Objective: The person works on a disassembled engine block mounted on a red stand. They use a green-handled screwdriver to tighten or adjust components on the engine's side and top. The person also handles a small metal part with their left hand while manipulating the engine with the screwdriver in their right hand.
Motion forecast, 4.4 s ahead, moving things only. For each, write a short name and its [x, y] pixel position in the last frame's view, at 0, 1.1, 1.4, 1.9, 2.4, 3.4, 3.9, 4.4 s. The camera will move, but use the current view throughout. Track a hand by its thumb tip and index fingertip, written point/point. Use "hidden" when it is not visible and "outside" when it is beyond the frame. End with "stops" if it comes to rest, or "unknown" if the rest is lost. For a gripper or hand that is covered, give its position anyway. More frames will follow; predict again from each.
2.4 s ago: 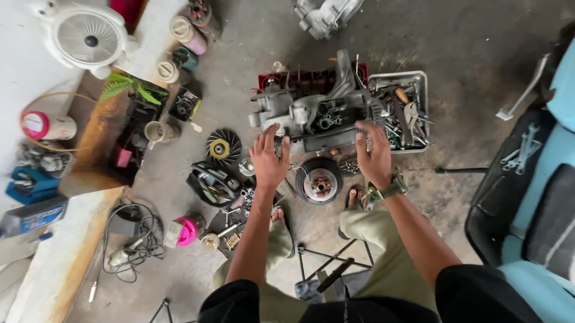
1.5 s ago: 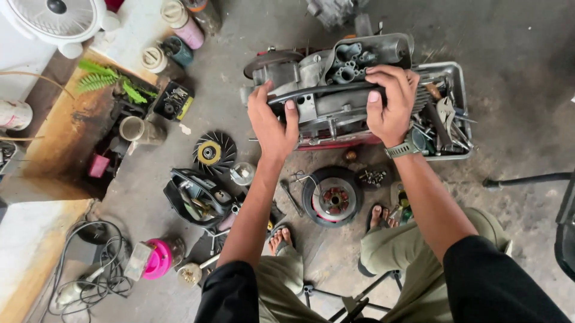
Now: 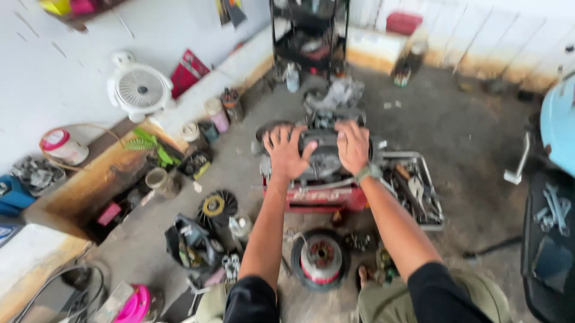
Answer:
grey metal engine block: [319, 151] [320, 148] [319, 147] [317, 139] [323, 143] [319, 142] [323, 152] [329, 149]
left hand: [316, 145]/[305, 128] [314, 145]/[306, 130] [314, 145]/[302, 131] [306, 149]/[302, 125] [301, 152]/[303, 130] [312, 152]/[305, 128] stops

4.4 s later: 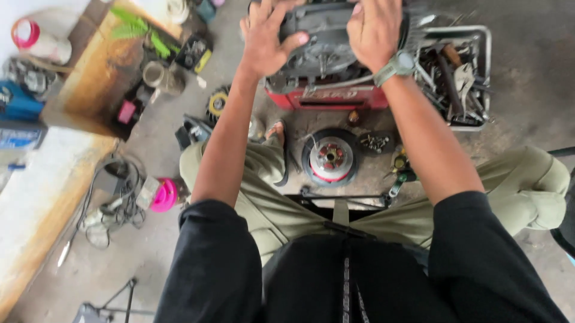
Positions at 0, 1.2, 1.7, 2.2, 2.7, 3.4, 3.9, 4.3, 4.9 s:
green-handled screwdriver: hidden hidden hidden hidden hidden hidden hidden [409, 177] [416, 159]
black rubber cable sleeve: [323, 7] hidden [296, 1] outside outside outside stops

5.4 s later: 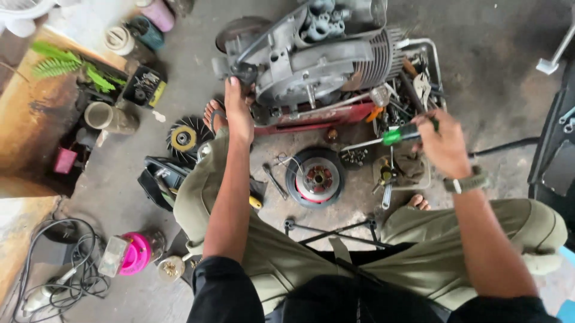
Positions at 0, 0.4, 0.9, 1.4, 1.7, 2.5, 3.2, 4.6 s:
green-handled screwdriver: [392, 137] [331, 167] [302, 154] [278, 137] stops
left hand: [232, 81]/[237, 70] [244, 71]/[245, 59] [234, 51]/[252, 62] [230, 45]/[251, 61] [230, 44]/[254, 59] [227, 49]/[259, 60] stops
right hand: [422, 124]/[415, 127] [349, 183]/[329, 160] [309, 163]/[299, 154] [285, 144]/[274, 137] [285, 143]/[273, 136] [289, 144]/[275, 134] stops

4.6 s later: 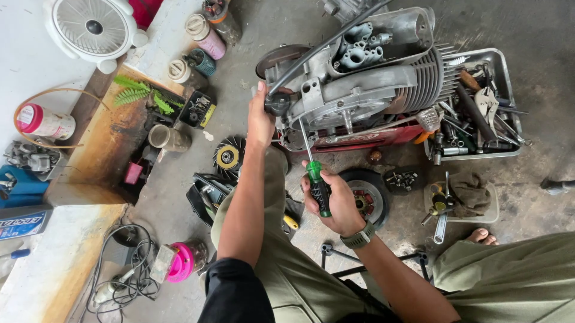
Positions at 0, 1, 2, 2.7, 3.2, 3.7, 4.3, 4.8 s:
green-handled screwdriver: [313, 167] [312, 164] [410, 168] outside outside outside [390, 168] [347, 178]
small silver wrench: hidden hidden hidden hidden hidden [405, 166] [277, 178] [259, 107]
left hand: [261, 83]/[291, 89] [266, 84]/[282, 98] [247, 131]/[252, 127] [426, 155]/[418, 166] [423, 153]/[415, 157] [396, 171]/[390, 168] [291, 181]/[291, 176] [266, 108]/[272, 100]
right hand: [322, 174]/[303, 163] [306, 169]/[300, 181] [408, 176]/[397, 174] outside outside outside/[557, 121] [387, 175]/[376, 168] [342, 182]/[336, 179]

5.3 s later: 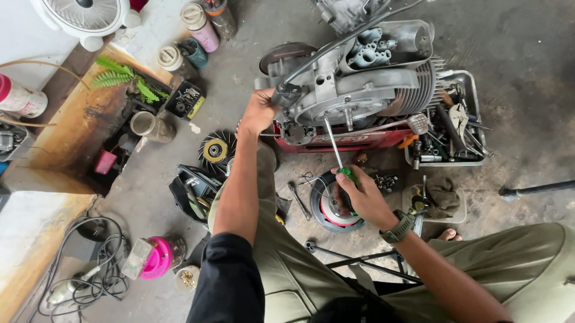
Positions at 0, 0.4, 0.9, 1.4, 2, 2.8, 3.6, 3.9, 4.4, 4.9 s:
green-handled screwdriver: [344, 170] [335, 172] [331, 173] [334, 173] [322, 167] [314, 157] stops
small silver wrench: [268, 101] [270, 102] [274, 85] [258, 88] [253, 90] [265, 86] [270, 88] [267, 89] [268, 91] [263, 97]
left hand: [282, 108]/[295, 99] [291, 107]/[295, 99] [278, 91]/[281, 75] [251, 82]/[252, 84] [249, 80]/[256, 87] [273, 84]/[271, 87] [277, 89]/[277, 88] [274, 89]/[275, 88] [276, 87]/[279, 87] [273, 91]/[267, 90]
right hand: [339, 175]/[332, 176] [330, 175]/[324, 178] [326, 175]/[320, 179] [329, 176]/[322, 179] [319, 168]/[315, 186] [311, 156]/[307, 174] [314, 159]/[305, 170] [314, 159]/[306, 172] [314, 160]/[303, 168] [313, 161]/[299, 163]

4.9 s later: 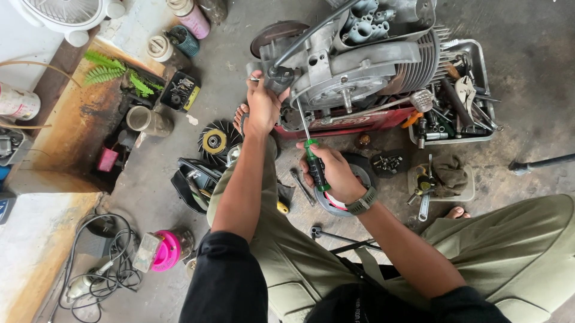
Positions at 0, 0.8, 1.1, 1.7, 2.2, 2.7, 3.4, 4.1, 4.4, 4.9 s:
left hand: [267, 74]/[261, 73] [243, 69]/[262, 77] [255, 61]/[255, 65] [257, 60]/[268, 67] [252, 67]/[266, 76] [264, 64]/[266, 75] [261, 66]/[252, 70] [262, 69]/[269, 71] stops

